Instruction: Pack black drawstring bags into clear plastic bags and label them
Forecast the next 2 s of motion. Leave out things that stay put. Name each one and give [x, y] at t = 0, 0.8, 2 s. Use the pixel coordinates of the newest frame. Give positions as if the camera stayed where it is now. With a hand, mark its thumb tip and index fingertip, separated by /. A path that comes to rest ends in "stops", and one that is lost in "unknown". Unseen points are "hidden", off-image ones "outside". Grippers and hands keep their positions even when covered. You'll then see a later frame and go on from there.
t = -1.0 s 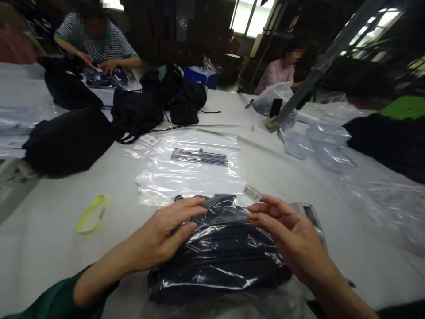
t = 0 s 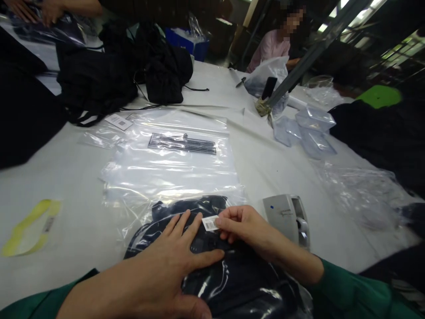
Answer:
white barcode sticker: [211, 223] [208, 224] [201, 223]
black bag in clear plastic wrap: [212, 266] [208, 261] [188, 260]
left hand: outside/[220, 249] outside/[222, 236] [58, 224]/[68, 193]
right hand: [215, 218]/[219, 227] [211, 221]/[218, 234] [221, 234]/[208, 222]

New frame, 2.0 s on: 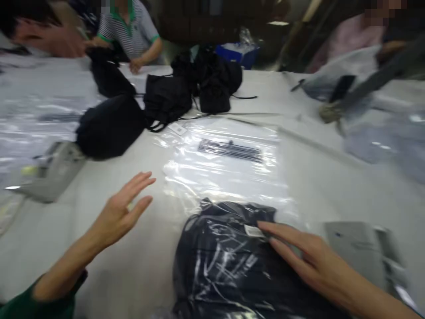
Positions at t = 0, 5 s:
left hand: [153, 199]/[158, 180] [55, 223]/[52, 225]
right hand: [278, 248]/[261, 232] [233, 246]/[234, 232]

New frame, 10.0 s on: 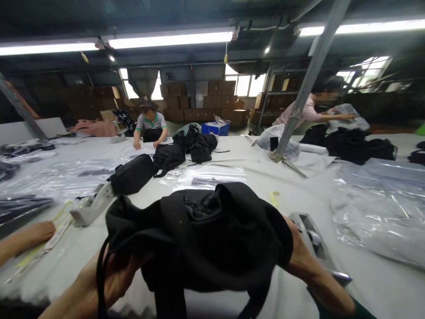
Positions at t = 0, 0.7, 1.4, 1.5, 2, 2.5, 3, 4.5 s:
black drawstring bag: [203, 237] [207, 260] [202, 257] [198, 245] [182, 240] [181, 240] [181, 231] [218, 262]
left hand: [132, 237]/[143, 228] [185, 249]/[189, 223] [179, 200]/[177, 210] [174, 204]/[174, 212] [149, 220]/[154, 222] [147, 227]/[150, 224] [160, 246]/[163, 237] [207, 281]/[209, 244]
right hand: [247, 232]/[245, 204] [243, 263]/[235, 236] outside/[225, 274] [214, 289]/[225, 254] [224, 249]/[221, 239] [211, 220]/[208, 219] [209, 233]/[205, 224] [271, 274]/[281, 293]

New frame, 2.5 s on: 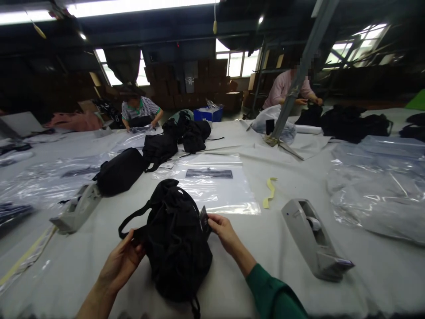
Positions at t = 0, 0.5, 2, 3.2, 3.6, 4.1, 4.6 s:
black drawstring bag: [176, 244] [175, 225] [217, 253] [206, 219] [206, 239] [210, 251] [218, 245]
left hand: [137, 233]/[139, 229] [153, 252]/[157, 239] [205, 292]/[207, 244] [219, 207]/[211, 199] [202, 211]/[206, 210] [209, 229]/[210, 231] [213, 233]/[210, 236]
right hand: [208, 219]/[205, 216] [206, 232]/[202, 222] [273, 268]/[285, 287] unknown

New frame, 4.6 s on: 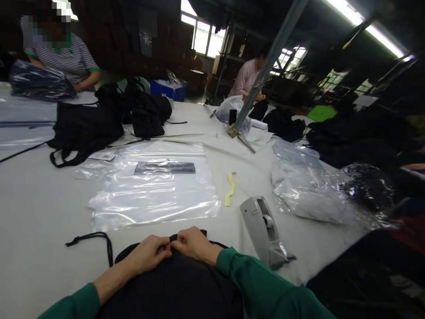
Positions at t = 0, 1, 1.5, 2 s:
black drawstring bag: [174, 284] [158, 257] stops
left hand: [169, 251]/[164, 256] [152, 190]/[151, 185] [147, 189]/[146, 189] unknown
right hand: [172, 244]/[178, 247] [183, 179]/[186, 188] [194, 188]/[192, 190] [212, 190]/[215, 191]

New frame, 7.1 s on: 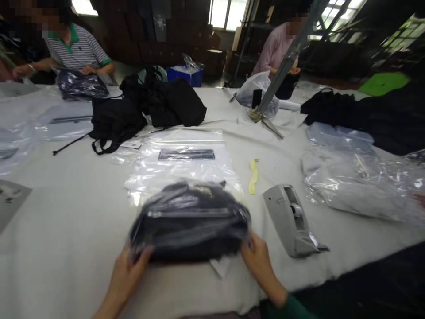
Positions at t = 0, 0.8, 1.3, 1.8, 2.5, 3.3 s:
black drawstring bag: [191, 223] [180, 229] [179, 226] [173, 234] [173, 233] [177, 227]
clear plastic bag: [189, 229] [177, 263] [180, 246] [177, 251] [173, 258] [175, 246]
right hand: [241, 245]/[235, 242] [229, 311]/[228, 317] [206, 271]/[204, 264] [206, 274]/[202, 272] [207, 274]/[198, 266] [196, 263]/[198, 263]

